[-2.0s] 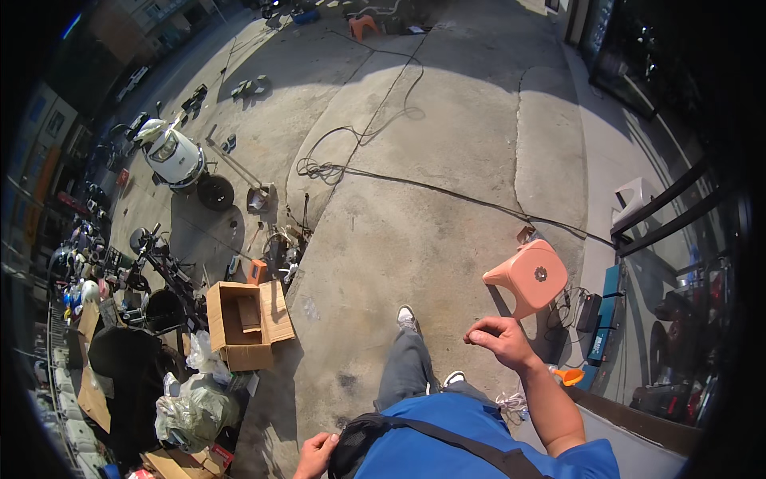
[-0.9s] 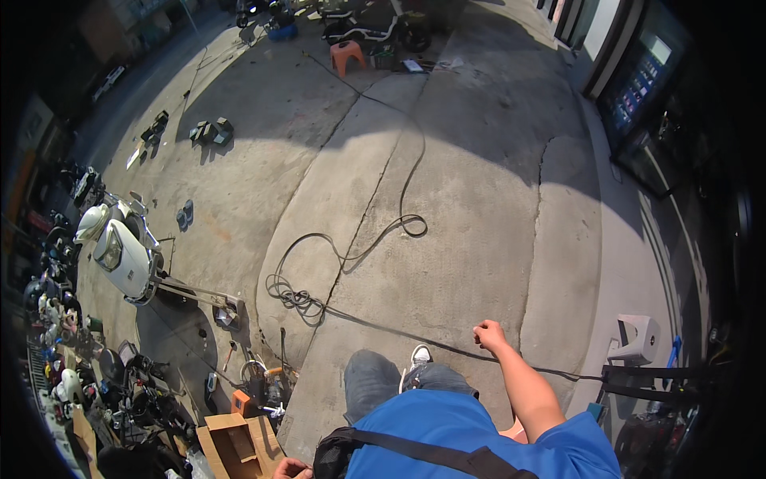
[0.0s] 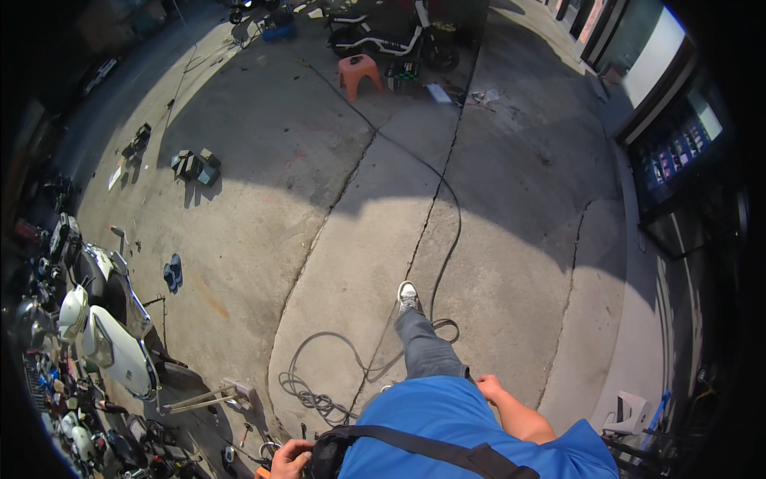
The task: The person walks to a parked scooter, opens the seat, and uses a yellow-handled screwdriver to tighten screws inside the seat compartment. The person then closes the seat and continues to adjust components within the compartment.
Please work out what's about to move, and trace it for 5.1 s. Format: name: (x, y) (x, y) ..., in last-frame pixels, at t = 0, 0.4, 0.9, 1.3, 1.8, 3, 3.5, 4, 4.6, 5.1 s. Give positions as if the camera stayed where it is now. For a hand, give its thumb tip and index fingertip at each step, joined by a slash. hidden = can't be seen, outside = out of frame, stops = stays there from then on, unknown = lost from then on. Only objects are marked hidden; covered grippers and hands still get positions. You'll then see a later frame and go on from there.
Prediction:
left hand: (308, 453)/(307, 446) (289, 351)/(295, 353) (262, 290)/(264, 291) (229, 188)/(231, 190) (242, 140)/(245, 143) (356, 106)/(356, 112) (383, 73)/(381, 79) (432, 73)/(428, 77) (467, 82)/(465, 84) (449, 78)/(447, 81)
right hand: (473, 384)/(474, 385) (434, 217)/(435, 220) (392, 196)/(395, 201) (365, 176)/(370, 179) (345, 155)/(347, 159) (424, 202)/(424, 205) (474, 139)/(474, 141) (497, 116)/(497, 119) (497, 113)/(499, 115) (494, 106)/(495, 106)

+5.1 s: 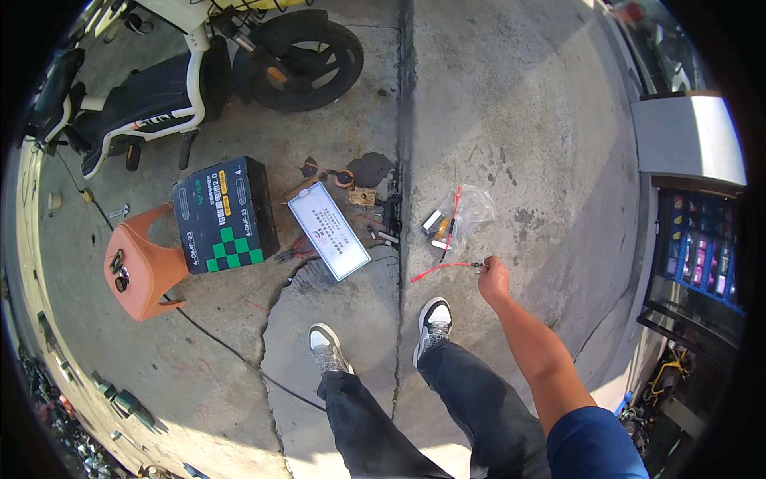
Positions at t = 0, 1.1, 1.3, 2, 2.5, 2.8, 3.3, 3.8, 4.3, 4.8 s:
left hand: (356, 324)/(352, 324) outside outside (66, 416)/(71, 417) (38, 372)/(41, 373) (31, 359)/(34, 360) unknown
right hand: (483, 268)/(485, 264) (201, 327)/(202, 323) (155, 314)/(158, 312) (65, 295)/(68, 296) (20, 297)/(21, 296) (28, 293)/(29, 292) (28, 274)/(28, 274) unknown

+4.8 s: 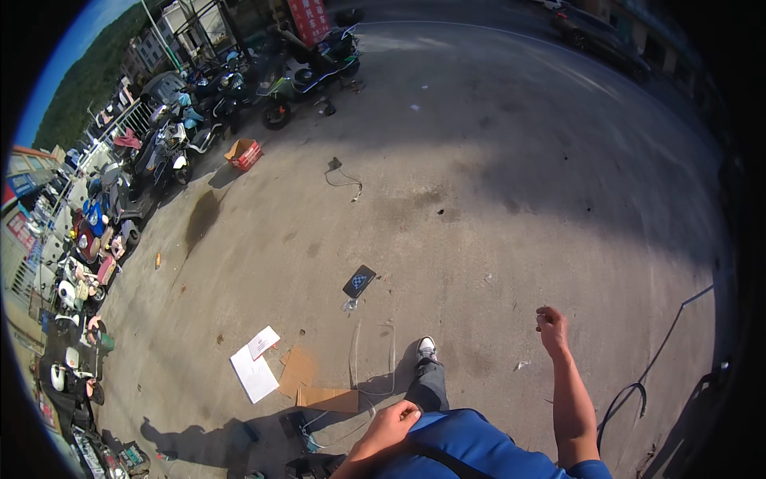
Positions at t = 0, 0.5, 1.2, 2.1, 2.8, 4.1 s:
left hand: (416, 411)/(412, 409) (434, 223)/(430, 227) (419, 101)/(418, 106) (403, 53)/(403, 56) (380, 37)/(381, 38) (347, 35)/(347, 36)
right hand: (540, 324)/(538, 318) (522, 337)/(522, 340) (483, 141)/(483, 142) (413, 51)/(411, 52) (380, 33)/(379, 35) (347, 39)/(348, 40)

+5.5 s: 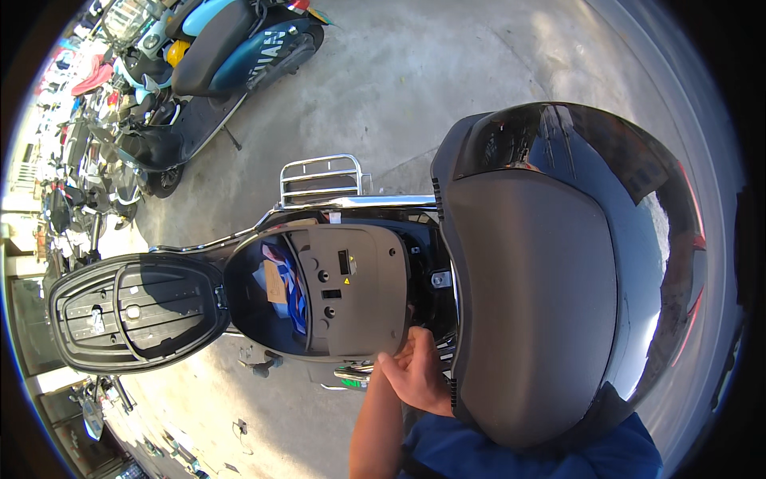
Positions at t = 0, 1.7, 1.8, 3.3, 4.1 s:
left hand: (413, 312)/(412, 303) (417, 314)/(413, 312) (418, 314)/(414, 312) (396, 364)/(383, 344) (399, 346)/(402, 330)
right hand: (379, 359)/(399, 334) (379, 373)/(403, 336) (379, 373)/(403, 336) (419, 335)/(429, 321) (406, 360)/(420, 331)

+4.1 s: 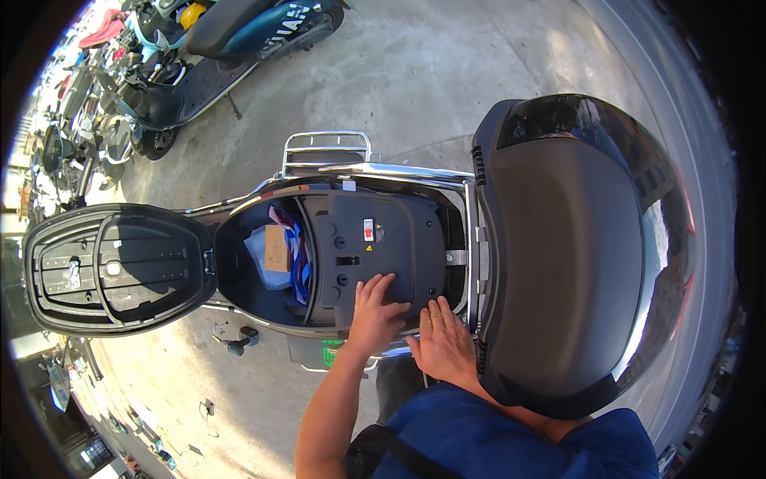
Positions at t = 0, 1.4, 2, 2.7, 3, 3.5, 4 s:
black plastic seat storage bucket: (332, 259) (315, 262) (305, 270) (301, 269) (300, 271) (302, 269) (306, 255)
left hand: (400, 325)/(406, 308) (436, 293)/(438, 287) (445, 286)/(452, 282) (448, 275)/(451, 272) (449, 276)/(454, 273) (448, 277)/(452, 270) (433, 279)/(446, 258)
right hand: (410, 338)/(426, 309) (412, 341)/(435, 322) (422, 328)/(440, 309) (422, 323)/(435, 308) (425, 321)/(440, 307) (421, 325)/(436, 315) (414, 324)/(434, 307)

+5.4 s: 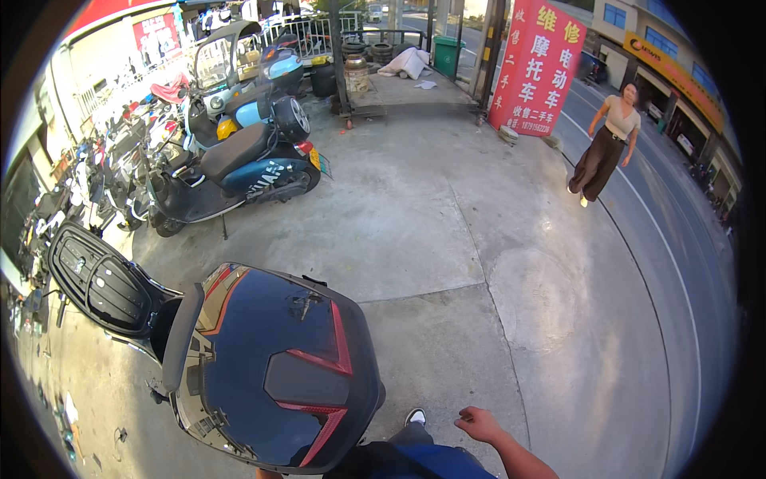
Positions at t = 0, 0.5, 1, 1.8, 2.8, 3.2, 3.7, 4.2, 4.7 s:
light blue plastic pouch: (191, 341) (191, 341) (191, 341) (191, 341) (191, 341) (191, 341) (208, 352) (224, 358) (224, 363)
small brown cardboard box: (185, 331) (185, 331) (185, 331) (185, 331) (185, 331) (185, 331) (185, 331) (219, 340) (235, 336)
left hand: (249, 397)/(235, 394) (401, 348)/(397, 348) (367, 315)/(367, 323) (336, 294)/(343, 300) (250, 328)/(257, 347) (261, 343)/(277, 361) (266, 337)/(283, 352) (281, 335)/(292, 351) (282, 332)/(294, 349)
right hand: (454, 423)/(460, 416) (456, 333)/(459, 327) (377, 263)/(377, 262) (301, 227)/(302, 230) (235, 259)/(238, 262) (202, 294)/(204, 299) (198, 352)/(192, 355) (215, 348)/(220, 354) (211, 357)/(216, 356)

